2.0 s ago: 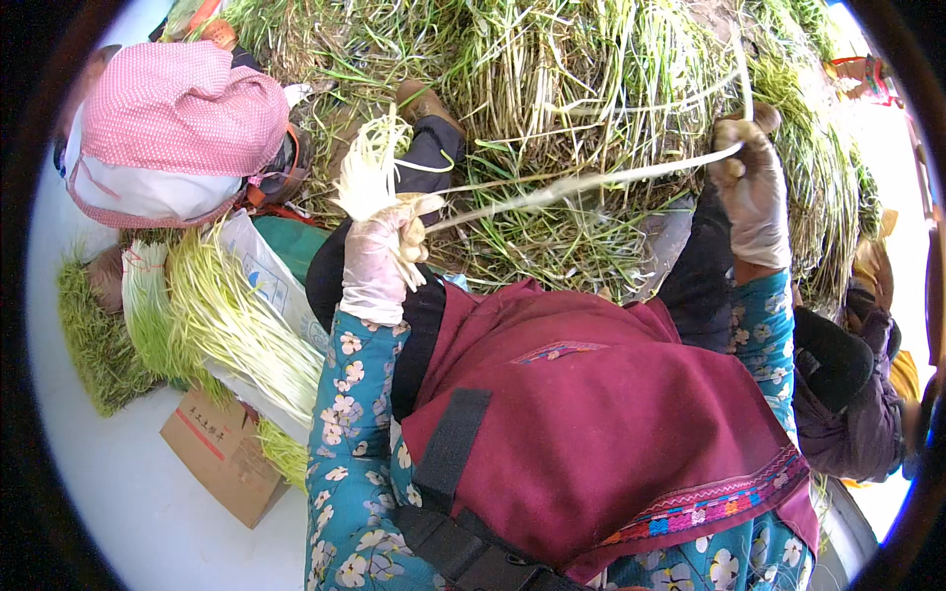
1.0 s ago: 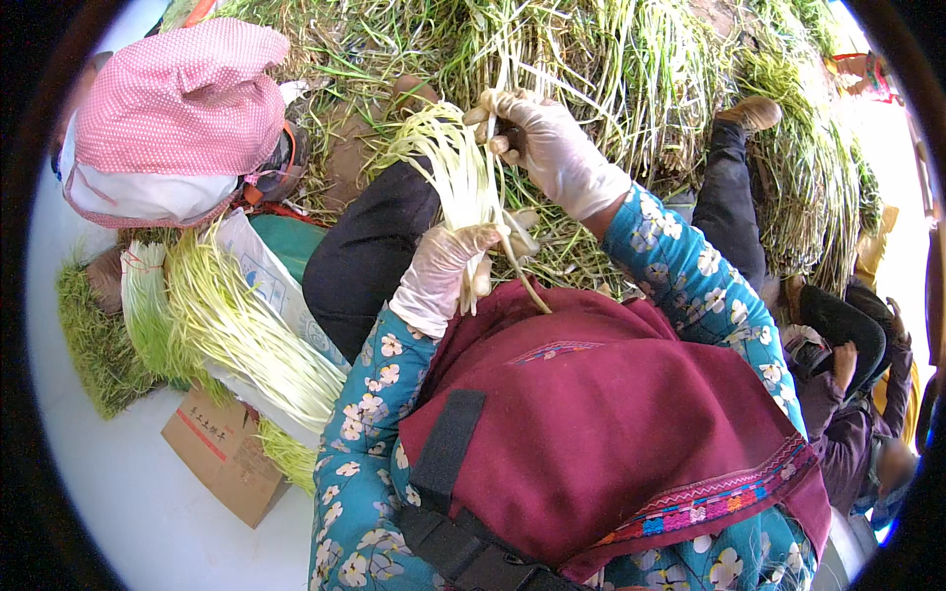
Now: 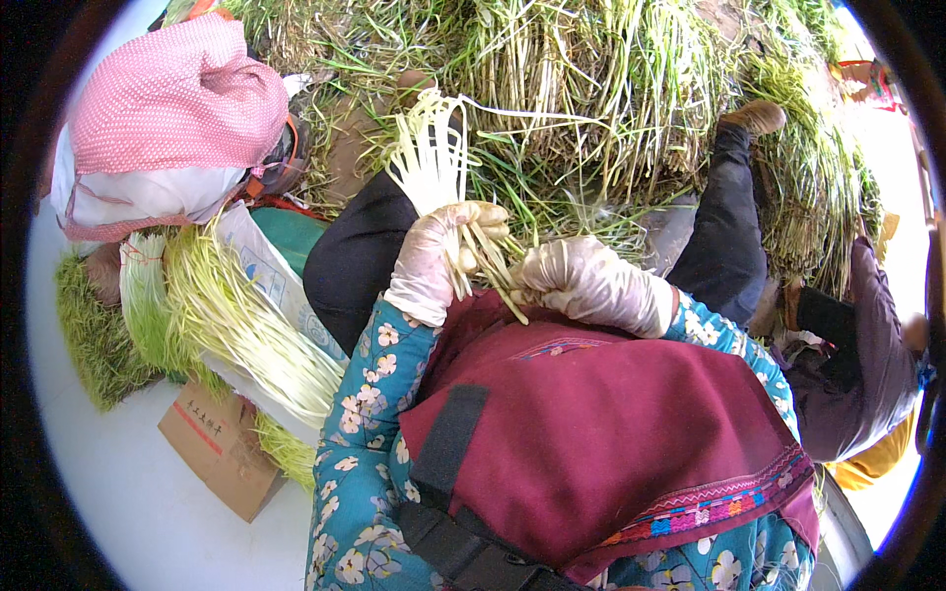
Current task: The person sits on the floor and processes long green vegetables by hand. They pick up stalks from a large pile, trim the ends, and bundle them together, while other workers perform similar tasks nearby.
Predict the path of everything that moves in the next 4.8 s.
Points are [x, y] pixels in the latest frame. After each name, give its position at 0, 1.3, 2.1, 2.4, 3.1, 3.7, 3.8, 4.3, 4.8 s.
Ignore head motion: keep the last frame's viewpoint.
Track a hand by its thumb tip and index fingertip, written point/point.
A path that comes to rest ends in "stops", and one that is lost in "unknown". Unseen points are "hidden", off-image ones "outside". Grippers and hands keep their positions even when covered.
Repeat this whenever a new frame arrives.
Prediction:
bundle of pale peeled stalks: [436, 180] [428, 181] [421, 185] [426, 183] [447, 199] [449, 204] [446, 203] [459, 209] [342, 150]
long pale green stalk: [480, 244] [477, 255] [463, 265] [473, 261] [486, 273] [493, 271] [492, 270] hidden hidden
left hand: [462, 203]/[489, 207] [462, 200]/[486, 204] [443, 213]/[470, 211] [453, 206]/[478, 206] [479, 233]/[496, 229] [494, 241]/[505, 232] [490, 245]/[504, 237] [494, 255]/[521, 257] [332, 219]/[350, 218]
right hand: [531, 304]/[515, 293] [476, 268]/[482, 263] [539, 237]/[537, 240] [506, 282]/[516, 276] [499, 303]/[501, 312] [513, 277]/[509, 284] [525, 266]/[521, 276] [604, 278]/[603, 238] [625, 146]/[624, 148]

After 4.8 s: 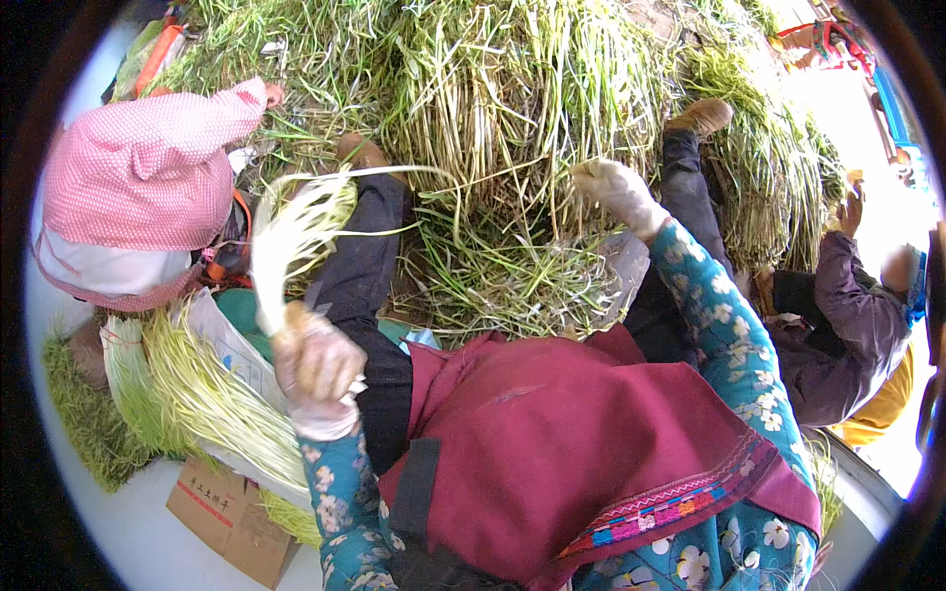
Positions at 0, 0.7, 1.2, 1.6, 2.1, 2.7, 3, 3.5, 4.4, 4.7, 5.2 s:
bundle of pale peeled stalks: [281, 263] [348, 285] [356, 282] [343, 282] [353, 273] [389, 265] [368, 273] [388, 262] [400, 266] [387, 262] [360, 271]
long pale green stalk: hidden [692, 161] [483, 117] [412, 240] [399, 238] [427, 240] [486, 234] [474, 236] [456, 239] [481, 224] [678, 208]
left hand: [287, 333]/[302, 331] [376, 317]/[408, 271] [404, 295]/[433, 274] [388, 283]/[411, 262] [398, 282]/[413, 248] [451, 295]/[458, 282] [419, 289]/[439, 282] [449, 292]/[457, 285] [448, 295]/[457, 294] [435, 292]/[449, 286] [391, 291]/[412, 266]
right hand: [568, 183]/[568, 183] [696, 137]/[678, 124] [543, 283]/[537, 275] [511, 319]/[504, 312] [503, 330]/[494, 324] [436, 283]/[439, 281] [494, 293]/[481, 285] [481, 270]/[468, 257] [456, 264]/[455, 269] [482, 245]/[467, 253] [741, 178]/[713, 168]

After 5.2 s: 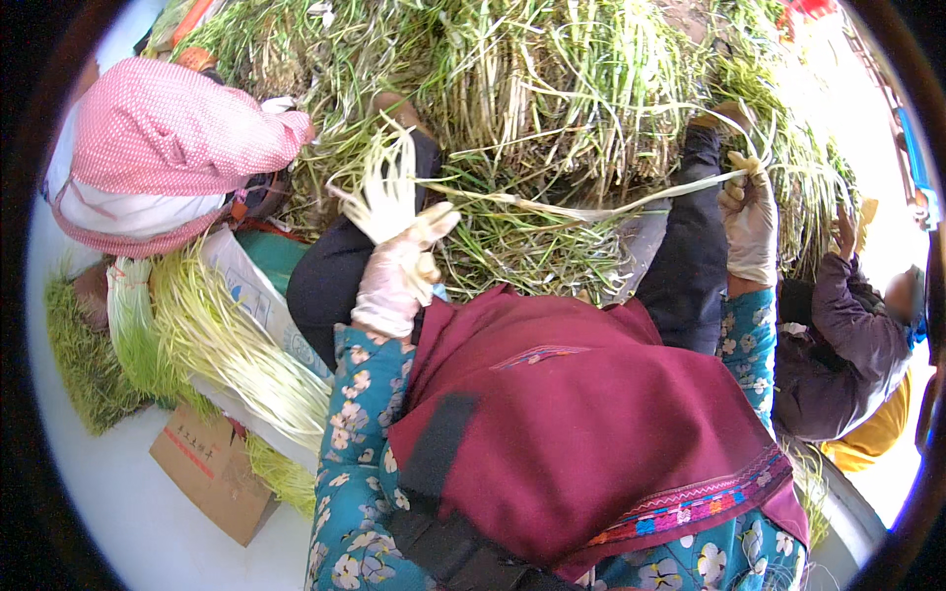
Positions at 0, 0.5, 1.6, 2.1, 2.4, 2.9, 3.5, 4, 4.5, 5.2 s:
bundle of pale peeled stalks: [387, 204] [409, 203] [311, 220] [434, 207] [387, 190] [313, 199] [363, 198] [444, 214] [348, 148] [381, 193]
long pale green stalk: [695, 185] [571, 137] [631, 174] [489, 130] [403, 159] [359, 236] [418, 220] hidden hidden hidden
left hand: [415, 224]/[437, 208] [457, 231]/[468, 196] [323, 232]/[333, 212] [489, 236]/[502, 231] [413, 200]/[448, 191] [303, 211]/[332, 181] [369, 204]/[397, 178] [489, 259]/[499, 262] [302, 209]/[355, 155] [404, 230]/[443, 204]
right hand: [755, 161]/[729, 152] [574, 165]/[558, 170] [694, 133]/[669, 129] [470, 152]/[472, 163] [473, 227]/[457, 216] [536, 269]/[544, 266] [477, 274]/[481, 281] [606, 150]/[617, 137] [542, 293]/[536, 292] [662, 137]/[655, 132]

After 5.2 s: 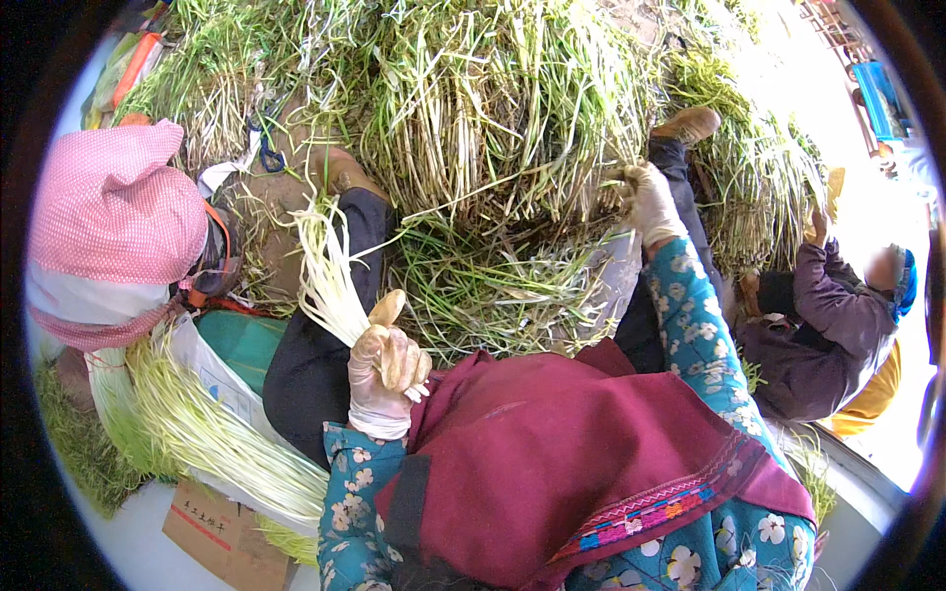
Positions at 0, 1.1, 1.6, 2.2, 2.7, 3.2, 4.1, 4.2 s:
bundle of pale peeled stalks: [337, 295] [348, 320] [366, 290] [402, 272] [396, 273] [397, 272] [416, 267] [415, 267]
long pale green stalk: hidden [688, 181] [477, 230] [461, 270] [451, 262] [458, 260] [487, 256] [486, 257]
left hand: [369, 335]/[404, 294] [384, 344]/[404, 337] [409, 296]/[432, 281] [458, 298]/[476, 289] [454, 303]/[467, 298] [446, 307]/[469, 295] [464, 305]/[471, 309] [465, 306]/[472, 310]
right hand: [627, 164]/[619, 158] [674, 244]/[634, 227] [524, 321]/[509, 316] [509, 345]/[493, 337] [505, 306]/[518, 304] [504, 283]/[478, 271] [482, 288]/[476, 293] [481, 291]/[476, 296]

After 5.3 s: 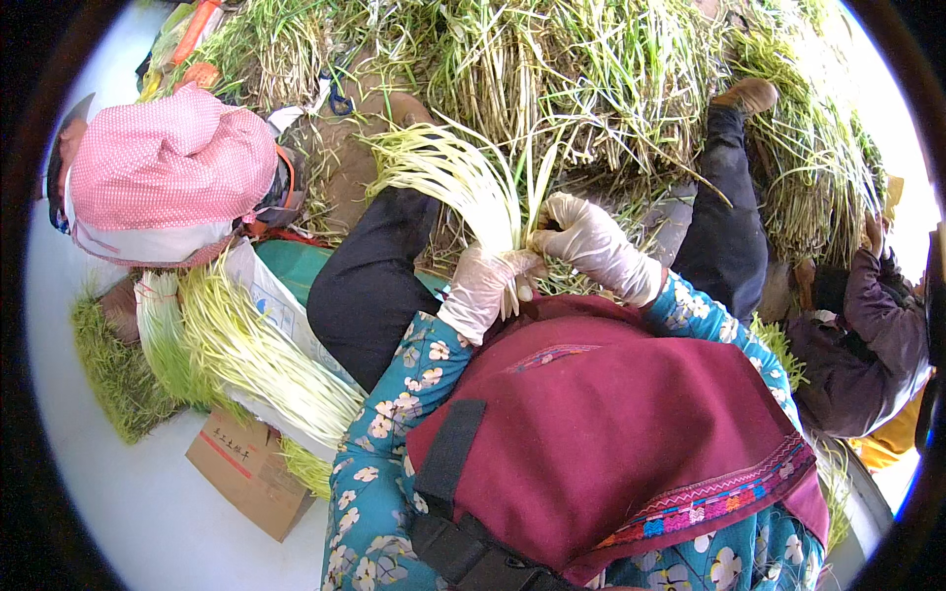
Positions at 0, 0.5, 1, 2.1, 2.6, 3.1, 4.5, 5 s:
bundle of pale peeled stalks: [482, 204] [463, 202] [467, 202] [333, 229] [296, 260] [298, 247] [342, 248] [307, 278]
long pale green stalk: [535, 199] [544, 211] [513, 199] [415, 289] [382, 311] [376, 259] hidden hidden
left hand: [533, 254]/[538, 251] [508, 240]/[514, 238] [514, 243]/[522, 239] [347, 262]/[384, 249] [291, 289]/[323, 270] [284, 267]/[303, 222] [338, 284]/[362, 231] [308, 320]/[318, 265]
right hand: [536, 239]/[534, 230] [534, 246]/[528, 241] [538, 252]/[532, 246] [487, 289]/[475, 281] [575, 261]/[551, 234] [497, 297]/[497, 305] [670, 149]/[663, 151] [801, 87]/[778, 69]

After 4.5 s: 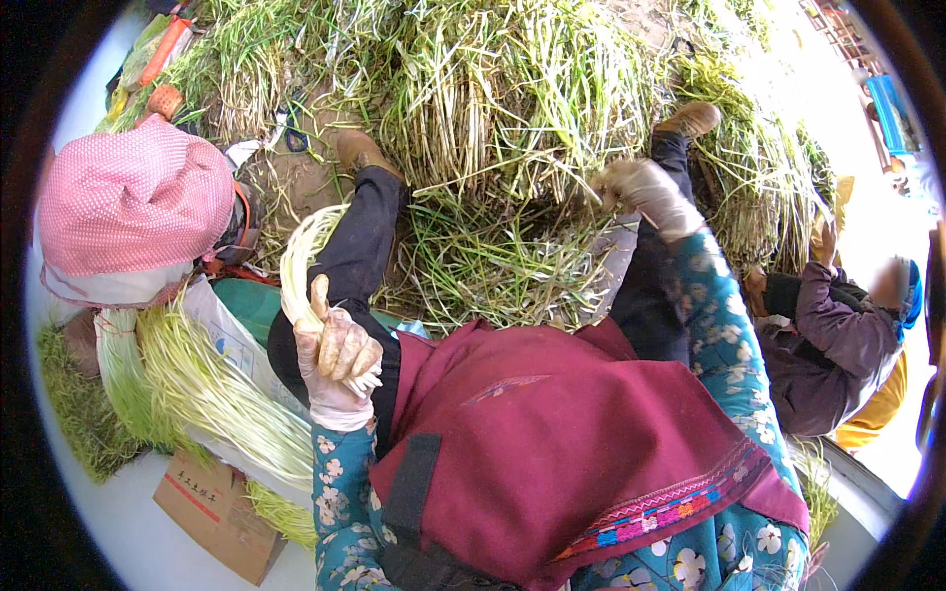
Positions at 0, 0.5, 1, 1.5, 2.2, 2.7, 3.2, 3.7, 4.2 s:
bundle of pale peeled stalks: [301, 288] [270, 318] [375, 294] [382, 250] [402, 258] [319, 262] [386, 258] [345, 251] [371, 256]
long pale green stalk: hidden [699, 71] [510, 219] [438, 234] [444, 241] [392, 285] [456, 218] [560, 218] [526, 196]
left hand: [298, 324]/[320, 272] [271, 360]/[281, 306] [422, 315]/[451, 305] [416, 254]/[440, 232] [447, 288]/[456, 285] [347, 267]/[371, 247] [434, 283]/[441, 282] [397, 276]/[404, 258] [424, 283]/[432, 246]
right hand: [614, 179]/[607, 182] [741, 110]/[718, 96] [533, 271]/[508, 242] [518, 310]/[482, 276] [461, 269]/[458, 260] [623, 213]/[629, 203] [446, 263]/[435, 261] [575, 209]/[546, 206] [492, 249]/[481, 241]

